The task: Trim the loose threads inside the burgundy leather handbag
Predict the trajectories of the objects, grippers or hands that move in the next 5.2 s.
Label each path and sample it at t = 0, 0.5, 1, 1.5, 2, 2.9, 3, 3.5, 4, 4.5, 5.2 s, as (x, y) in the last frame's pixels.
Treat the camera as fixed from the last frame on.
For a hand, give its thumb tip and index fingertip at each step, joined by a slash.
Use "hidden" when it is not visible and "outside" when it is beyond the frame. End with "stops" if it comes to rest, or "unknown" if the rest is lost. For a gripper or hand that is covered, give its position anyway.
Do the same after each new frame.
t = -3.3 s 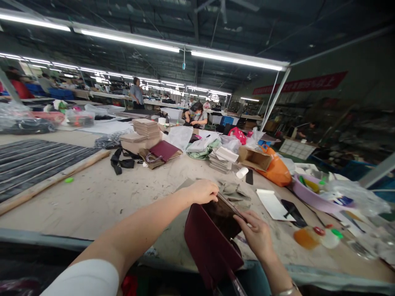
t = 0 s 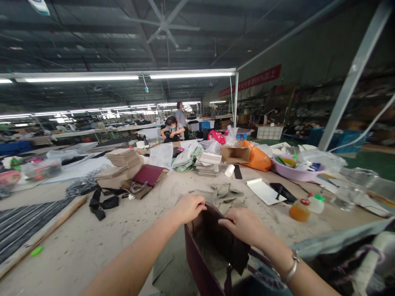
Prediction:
burgundy leather handbag: (216, 251) (217, 246) (209, 227) (205, 232) (215, 250) (210, 244) (211, 244) (210, 245) stops
left hand: (205, 208)/(203, 208) (207, 204)/(204, 206) (207, 204)/(207, 202) (183, 217)/(199, 203) (201, 209)/(202, 205) (201, 210)/(200, 204) (199, 208)/(200, 205) (198, 204)/(199, 205) (199, 209)/(197, 199) (196, 206)/(198, 205) (196, 203)/(195, 206)
right hand: (221, 220)/(230, 227) (213, 208)/(220, 218) (210, 206)/(213, 212) (214, 209)/(215, 215) (216, 210)/(218, 216) (210, 202)/(214, 209) (209, 202)/(214, 209) (206, 204)/(207, 205) stops

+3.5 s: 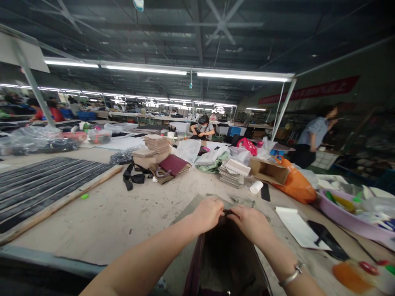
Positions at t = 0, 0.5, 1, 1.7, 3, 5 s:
burgundy leather handbag: (227, 261) (221, 259) (222, 259) (224, 260) (222, 240) hidden

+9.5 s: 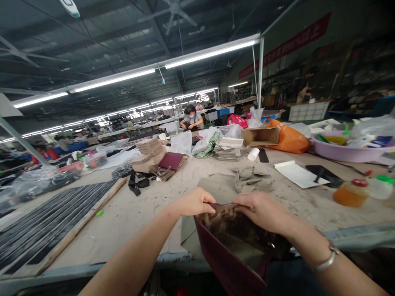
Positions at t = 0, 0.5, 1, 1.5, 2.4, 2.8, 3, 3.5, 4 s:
burgundy leather handbag: (236, 248) (241, 249) (239, 249) (239, 246) (240, 241) (242, 239) (243, 236) (245, 245) (239, 245)
left hand: (214, 214)/(216, 214) (217, 214)/(217, 213) (212, 215)/(209, 215) (213, 212)/(212, 212) (215, 210)/(211, 211) (222, 214)/(215, 209) (220, 201)/(218, 202) (220, 204)/(224, 206) (221, 207)/(223, 207)
right hand: (239, 207)/(236, 212) (218, 206)/(218, 209) (223, 210)/(218, 208) (227, 209)/(218, 203) (223, 205)/(228, 206) (227, 203)/(228, 202) (226, 198)/(225, 193) (221, 209)/(222, 219) (218, 205)/(217, 215)

